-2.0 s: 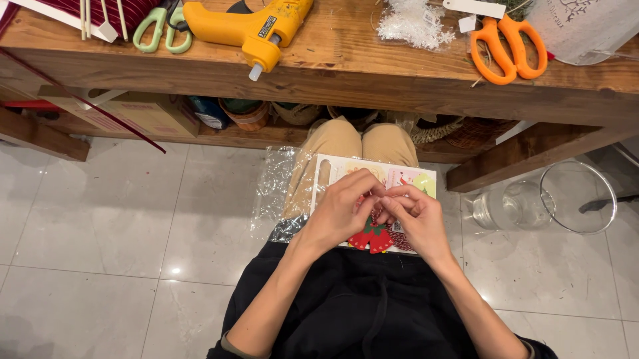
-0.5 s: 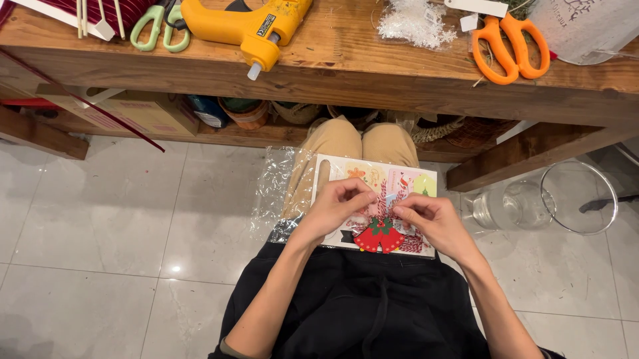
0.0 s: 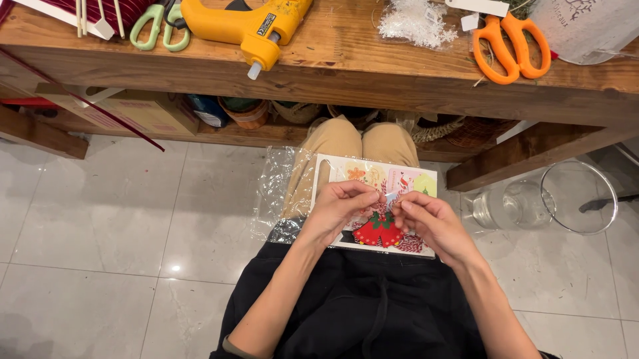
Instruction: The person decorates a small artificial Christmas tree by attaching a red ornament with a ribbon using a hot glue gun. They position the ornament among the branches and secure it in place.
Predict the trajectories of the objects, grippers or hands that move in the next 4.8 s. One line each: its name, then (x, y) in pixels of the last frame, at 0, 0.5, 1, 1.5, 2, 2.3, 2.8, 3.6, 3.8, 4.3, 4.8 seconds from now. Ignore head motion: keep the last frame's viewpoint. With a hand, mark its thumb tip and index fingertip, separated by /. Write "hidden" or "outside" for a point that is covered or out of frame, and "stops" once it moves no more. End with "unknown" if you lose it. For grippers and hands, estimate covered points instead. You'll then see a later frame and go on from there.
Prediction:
left hand: (379, 199)/(380, 194) (382, 205)/(380, 192) (379, 207)/(387, 200) (379, 204)/(381, 201) (376, 197)/(377, 186) (381, 202)/(374, 180) (383, 205)/(386, 204) (382, 208)/(382, 208) (380, 212)/(378, 212) (372, 211)/(370, 212) (379, 205)/(380, 203)
right hand: (404, 205)/(394, 205) (389, 206)/(382, 201) (382, 205)/(385, 189) (378, 210)/(380, 203) (376, 208)/(375, 197) (388, 204)/(382, 198) (395, 208)/(386, 214) (395, 207)/(387, 208) (398, 206)/(389, 208) (399, 203)/(390, 207) (379, 218)/(388, 181)

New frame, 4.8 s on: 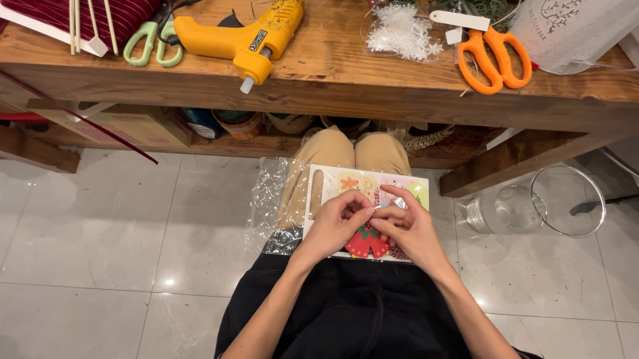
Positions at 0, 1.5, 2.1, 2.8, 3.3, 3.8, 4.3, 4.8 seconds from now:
red bell ornament with striped twine: (366, 240) (371, 237) (372, 234) (376, 214) (378, 192) (393, 147) (413, 79) (435, 79)
left hand: (371, 211)/(372, 210) (368, 219)/(367, 217) (365, 215)/(366, 213) (372, 193)/(370, 210) (398, 166)/(400, 163) (413, 118)/(417, 113) outside/(435, 1) (463, 21)/(464, 18)
right hand: (372, 225)/(380, 188) (381, 215)/(378, 218) (387, 215)/(382, 217) (388, 205)/(386, 202) (393, 177)/(390, 174) (416, 118)/(411, 107) (445, 28)/(434, 22) (469, 3)/outside

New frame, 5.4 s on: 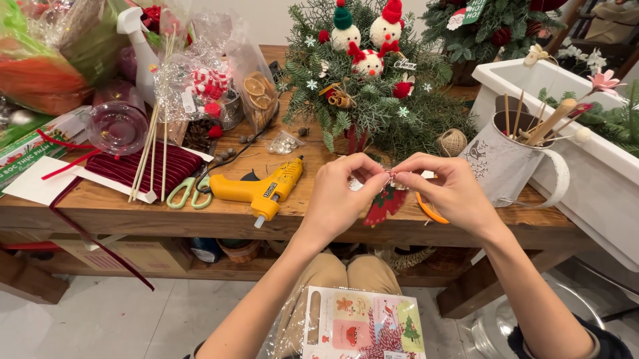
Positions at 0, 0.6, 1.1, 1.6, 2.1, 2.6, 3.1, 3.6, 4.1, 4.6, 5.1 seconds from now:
red bell ornament with striped twine: (385, 203) (347, 173) (339, 160) (356, 182) (359, 190) (355, 189) (358, 192) (356, 195) (355, 194) (357, 186) (358, 183)
yellow hot glue gun: (262, 190) (262, 190) (262, 190) (268, 188) (267, 188) (270, 166) (282, 169) (281, 170) (277, 167) (266, 184) (273, 185)
left hand: (386, 179)/(385, 180) (323, 181)/(324, 177) (304, 181)/(308, 176) (236, 201)/(259, 170) (262, 204)/(263, 186) (285, 192)/(271, 193) (289, 201)/(291, 190) (286, 204)/(287, 198) (285, 199)/(287, 201) (264, 203)/(258, 192) (252, 226)/(260, 170)
right hand: (395, 176)/(386, 176) (356, 152)/(353, 149) (354, 143)/(349, 140) (359, 169)/(355, 168) (374, 165)/(367, 166) (370, 166)/(366, 168) (370, 164)/(368, 169) (368, 167)/(366, 171) (367, 167)/(365, 172) (373, 162)/(371, 164) (371, 158)/(367, 161)

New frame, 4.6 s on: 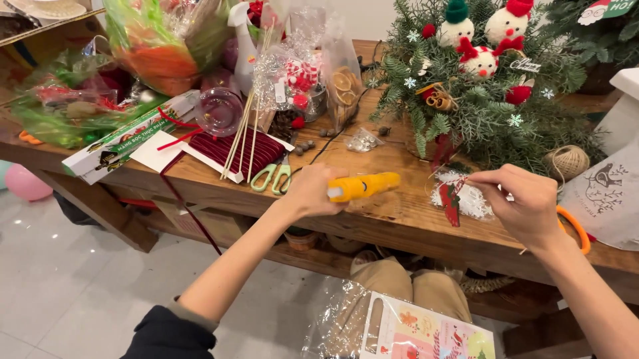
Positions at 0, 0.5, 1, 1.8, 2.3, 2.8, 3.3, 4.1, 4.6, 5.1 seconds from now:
red bell ornament with striped twine: (450, 202) (454, 200) (445, 186) (426, 154) (431, 156) (429, 164) (429, 164) (429, 157) (432, 149) (432, 149)
yellow hot glue gun: (357, 187) (359, 187) (364, 173) stops
left hand: (344, 203)/(340, 192) (327, 222)/(340, 168) (399, 165)/(403, 160) (412, 116)/(421, 124) (406, 127)/(398, 121) (348, 139)/(334, 104) (414, 168)/(411, 160) (416, 117)/(446, 114) (417, 117)/(445, 115) (422, 119)/(443, 117)
right hand: (474, 178)/(472, 181) (474, 174)/(469, 178) (453, 163)/(453, 165) (442, 132)/(440, 132) (446, 134)/(448, 137) (444, 142)/(444, 144) (444, 140)/(443, 143) (442, 131)/(442, 130) (443, 122)/(451, 134) (444, 121)/(454, 134)

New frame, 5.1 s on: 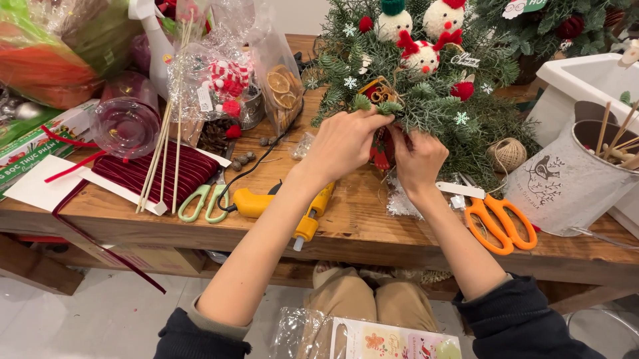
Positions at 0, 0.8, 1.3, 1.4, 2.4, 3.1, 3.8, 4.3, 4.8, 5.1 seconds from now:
left hand: (366, 129)/(388, 125) (367, 161)/(374, 154) (383, 152)/(353, 130) (375, 157)/(357, 139) (356, 151)/(357, 143) (364, 154)/(353, 148) (366, 136)/(359, 139) (372, 137)/(370, 129) (370, 131)/(368, 142) (368, 141)/(365, 137)
right hand: (389, 126)/(400, 139) (391, 126)/(405, 144) (392, 129)/(404, 147) (391, 130)/(403, 146) (390, 136)/(402, 153) (392, 151)/(394, 148) (383, 140)/(393, 146) (379, 146)/(394, 153) (389, 141)/(393, 150) (388, 137)/(391, 154)

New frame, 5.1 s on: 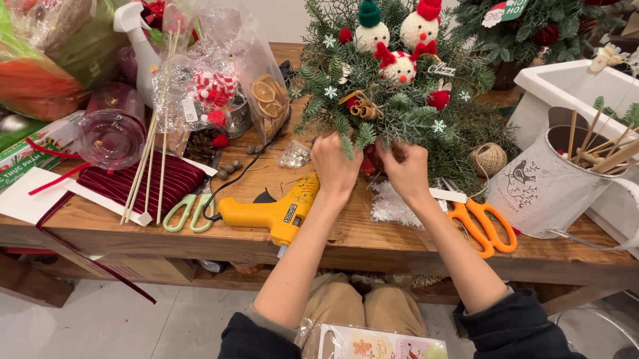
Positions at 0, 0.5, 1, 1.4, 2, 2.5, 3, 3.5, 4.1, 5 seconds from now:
red bell ornament with striped twine: (369, 163) (370, 163) (370, 162) (370, 161) (371, 160) (369, 161) (369, 162) (366, 161) (354, 160) (364, 158)
left hand: (355, 151)/(352, 147) (348, 144)/(353, 139) (352, 149)/(353, 139) (350, 152)/(351, 142) (351, 151)/(347, 149) (348, 154)/(342, 154) (346, 152)/(344, 153) (328, 143)/(333, 137) (337, 174)/(334, 171) (344, 155)/(341, 143)
right hand: (375, 147)/(378, 163) (379, 136)/(382, 153) (377, 137)/(379, 144) (377, 140)/(383, 143) (374, 139)/(381, 143) (377, 139)/(381, 143) (376, 139)/(384, 145) (377, 145)/(383, 146) (369, 154)/(371, 162) (369, 143)/(373, 161)

